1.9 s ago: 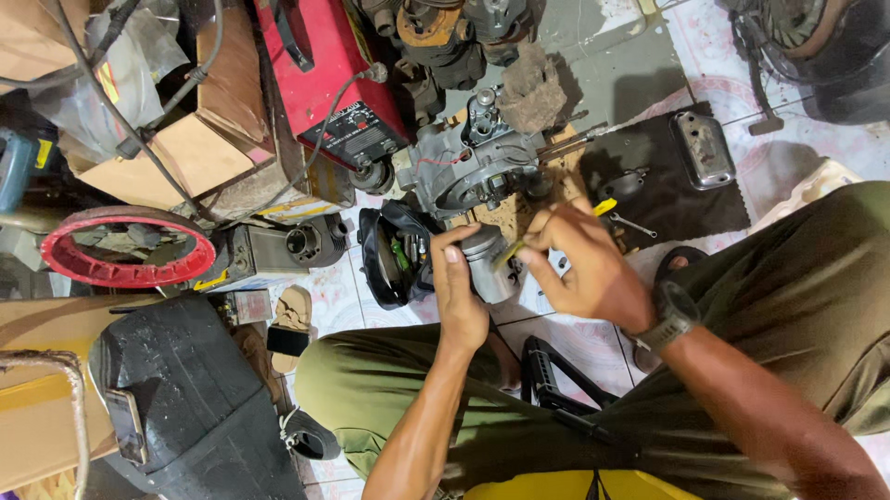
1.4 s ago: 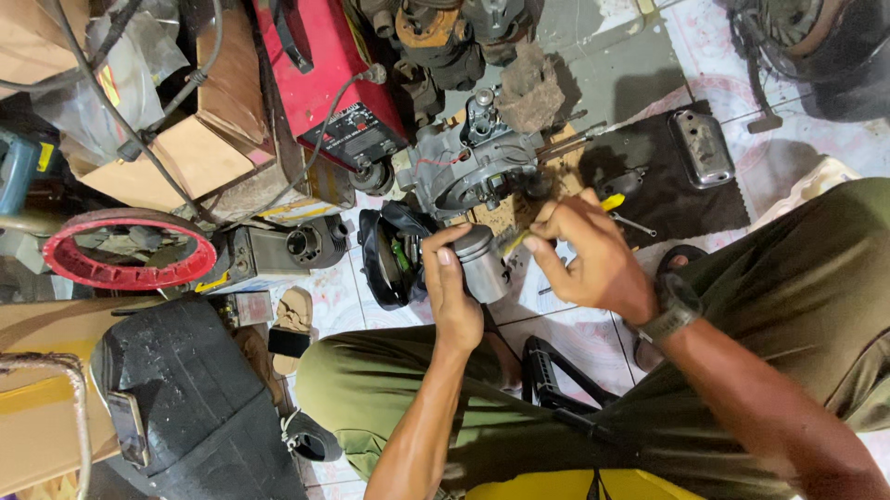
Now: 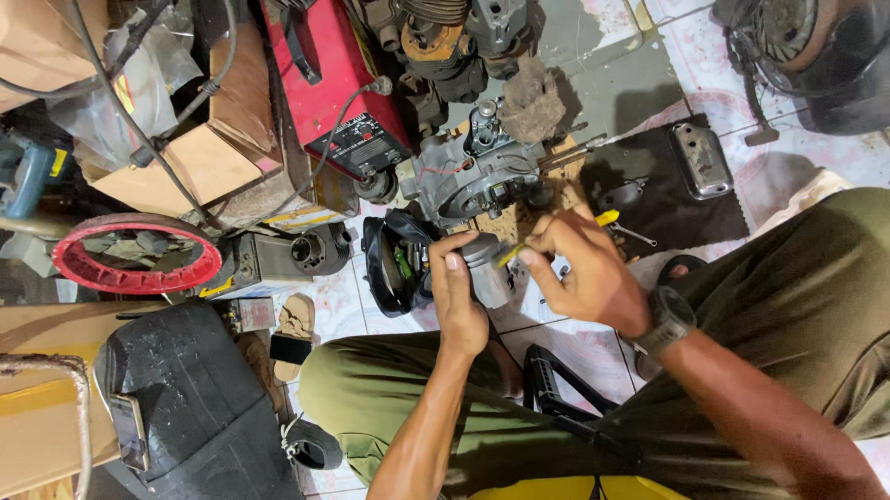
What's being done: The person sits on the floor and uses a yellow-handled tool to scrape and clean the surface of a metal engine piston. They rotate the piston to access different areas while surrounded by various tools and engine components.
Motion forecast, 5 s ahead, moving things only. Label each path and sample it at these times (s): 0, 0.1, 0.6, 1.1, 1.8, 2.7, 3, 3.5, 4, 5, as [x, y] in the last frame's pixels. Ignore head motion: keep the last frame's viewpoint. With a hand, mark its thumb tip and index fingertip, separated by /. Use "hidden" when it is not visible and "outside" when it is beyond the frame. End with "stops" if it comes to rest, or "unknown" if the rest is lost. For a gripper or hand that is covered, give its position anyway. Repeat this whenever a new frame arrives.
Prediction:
silver metal piston: [488, 271] [487, 269] [486, 270] [481, 272] [485, 271] [471, 264] [471, 267] [493, 266] [502, 259] [483, 261]
left hand: [443, 260]/[471, 239] [448, 261]/[473, 240] [440, 263]/[470, 242] [438, 263]/[470, 242] [442, 256]/[475, 236] [433, 242]/[475, 219] [429, 243]/[468, 227] [464, 219]/[485, 213] [479, 240]/[499, 213] [451, 245]/[480, 224]
right hand: [522, 253]/[538, 254] [514, 256]/[533, 256] [525, 255]/[538, 255] [532, 257]/[542, 252] [521, 270]/[536, 273] [526, 263]/[533, 262] [524, 261]/[531, 258] [523, 267]/[524, 261] [538, 261]/[542, 254] [516, 266]/[533, 263]

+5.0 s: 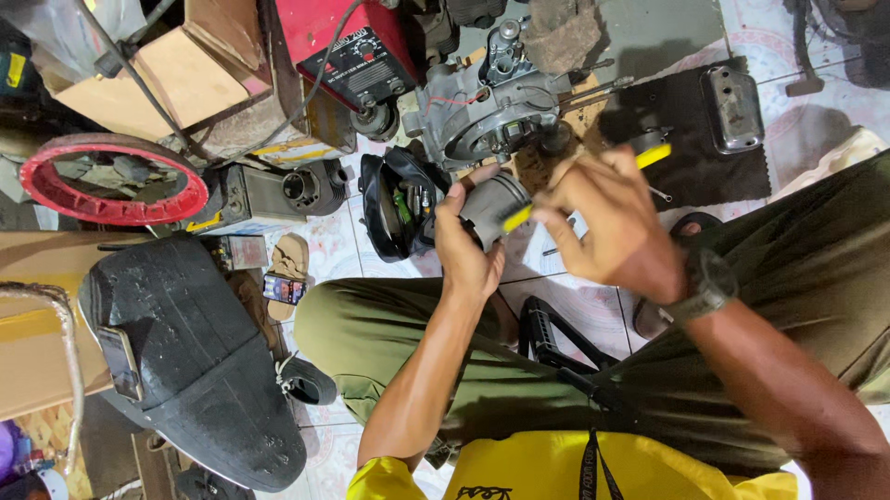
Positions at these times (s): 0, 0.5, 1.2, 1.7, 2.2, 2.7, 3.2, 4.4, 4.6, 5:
yellow-handled wire brush: [585, 187] [573, 208] [595, 189] [574, 214] [600, 191] [589, 201] [573, 227] [574, 235] [601, 206] [572, 242]
left hand: [460, 187]/[493, 165] [466, 194]/[499, 172] [459, 196]/[488, 172] [460, 198]/[488, 173] [453, 202]/[481, 173] [449, 204]/[479, 175] [464, 206]/[495, 181] [463, 208]/[498, 184] [454, 205]/[489, 182] [447, 197]/[488, 162]
right hand: [534, 212]/[552, 210] [525, 231]/[541, 233] [541, 210]/[557, 214] [523, 237]/[544, 243] [543, 210]/[563, 214] [534, 223]/[555, 226] [520, 244]/[536, 252] [523, 244]/[533, 256] [538, 223]/[558, 226] [517, 255]/[534, 263]

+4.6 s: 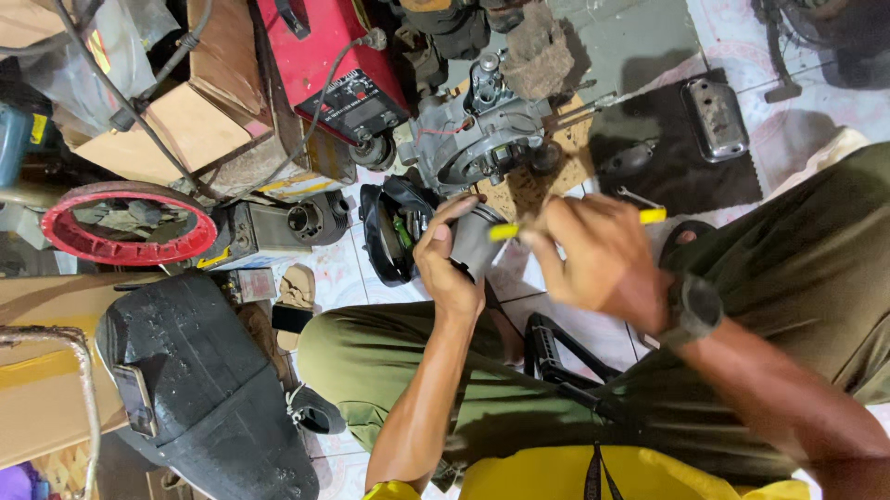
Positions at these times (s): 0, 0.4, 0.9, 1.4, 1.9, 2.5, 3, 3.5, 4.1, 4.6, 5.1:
yellow-handled wire brush: [577, 224] [551, 260] [568, 235] [575, 225] [552, 262] [554, 257] [561, 253] [579, 231] [575, 233] [566, 251] [555, 270]
left hand: [441, 230]/[474, 206] [433, 223]/[471, 188] [427, 225]/[451, 189] [428, 230]/[450, 192] [437, 233]/[459, 194] [436, 233]/[458, 196] [433, 234]/[455, 198] [425, 232]/[450, 203] [423, 234]/[447, 212] [424, 240]/[446, 216] [431, 245]/[455, 226]
right hand: [519, 243]/[538, 245] [500, 275]/[517, 282] [514, 248]/[534, 249] [527, 234]/[539, 234] [499, 274]/[515, 279] [503, 266]/[516, 270] [512, 263]/[524, 268] [528, 239]/[542, 239] [521, 245]/[539, 246] [518, 259]/[535, 264] [506, 280]/[520, 287]

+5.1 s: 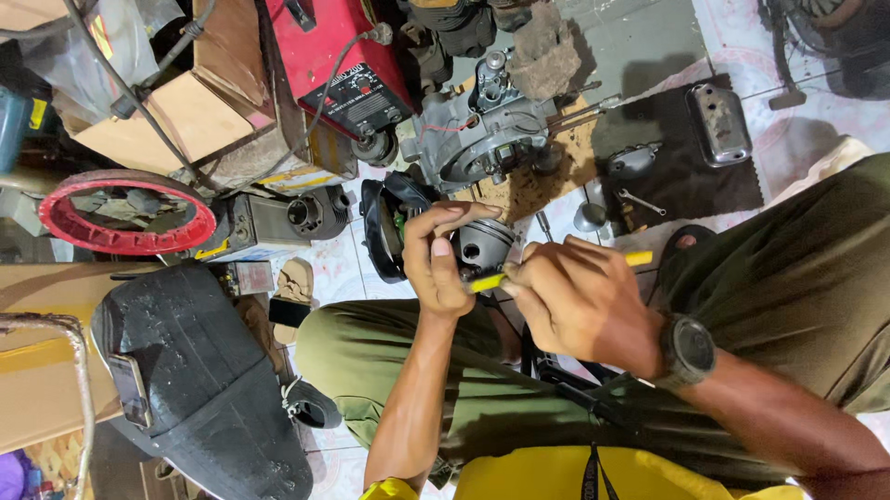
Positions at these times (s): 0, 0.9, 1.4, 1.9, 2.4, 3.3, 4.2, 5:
yellow-handled wire brush: [559, 271] [581, 239] [569, 251] [567, 255] [570, 250] [563, 262] [581, 239] [568, 256]
right hand: [509, 279]/[523, 287] [531, 245]/[545, 257] [519, 262]/[535, 272] [519, 266]/[533, 273] [520, 267]/[536, 270] [510, 273]/[524, 285] [534, 254]/[548, 259] [515, 271]/[531, 276]

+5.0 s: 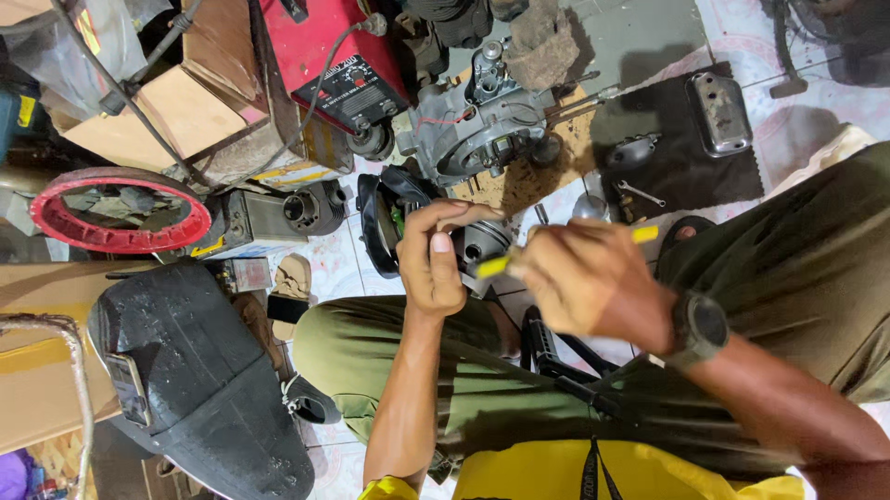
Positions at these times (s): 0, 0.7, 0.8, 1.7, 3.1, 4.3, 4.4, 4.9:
yellow-handled wire brush: [566, 251] [577, 235] [561, 260] [557, 257] [553, 258] [560, 245] [583, 217] [565, 241]
left hand: [435, 237]/[465, 214] [435, 236]/[465, 212] [438, 237]/[469, 213] [425, 232]/[453, 206] [431, 230]/[461, 205] [441, 223]/[467, 196] stops
right hand: [513, 268]/[529, 272] [528, 254]/[542, 251] [510, 276]/[526, 285] [503, 274]/[520, 278] [505, 275]/[516, 282] [517, 270]/[535, 278] [535, 241]/[556, 246] [518, 268]/[537, 272]

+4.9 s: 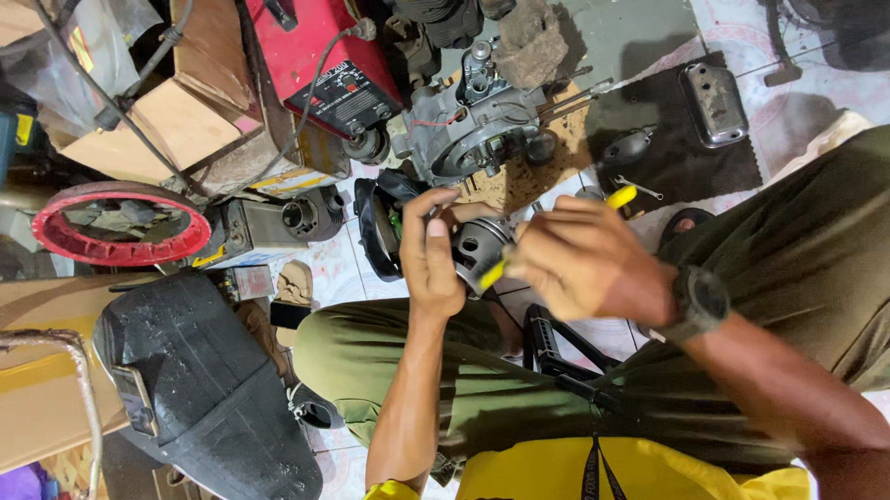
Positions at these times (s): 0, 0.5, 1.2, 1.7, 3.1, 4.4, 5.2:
silver metal piston: [478, 253] [480, 251] [504, 222] [481, 243] stops
yellow-handled wire brush: [556, 239] [551, 243] [601, 199] [554, 239] [570, 222] [558, 234] [554, 237]
left hand: [432, 224]/[457, 194] [434, 222]/[459, 192] [473, 184]/[496, 153] [439, 207]/[463, 185] [437, 213]/[456, 191] [432, 212]/[457, 185] [423, 211]/[448, 185]
right hand: [510, 268]/[530, 271] [506, 267]/[525, 273] [558, 209]/[568, 224] [509, 261]/[526, 258] [524, 237]/[534, 248] [509, 255]/[523, 263] [503, 261]/[520, 266]

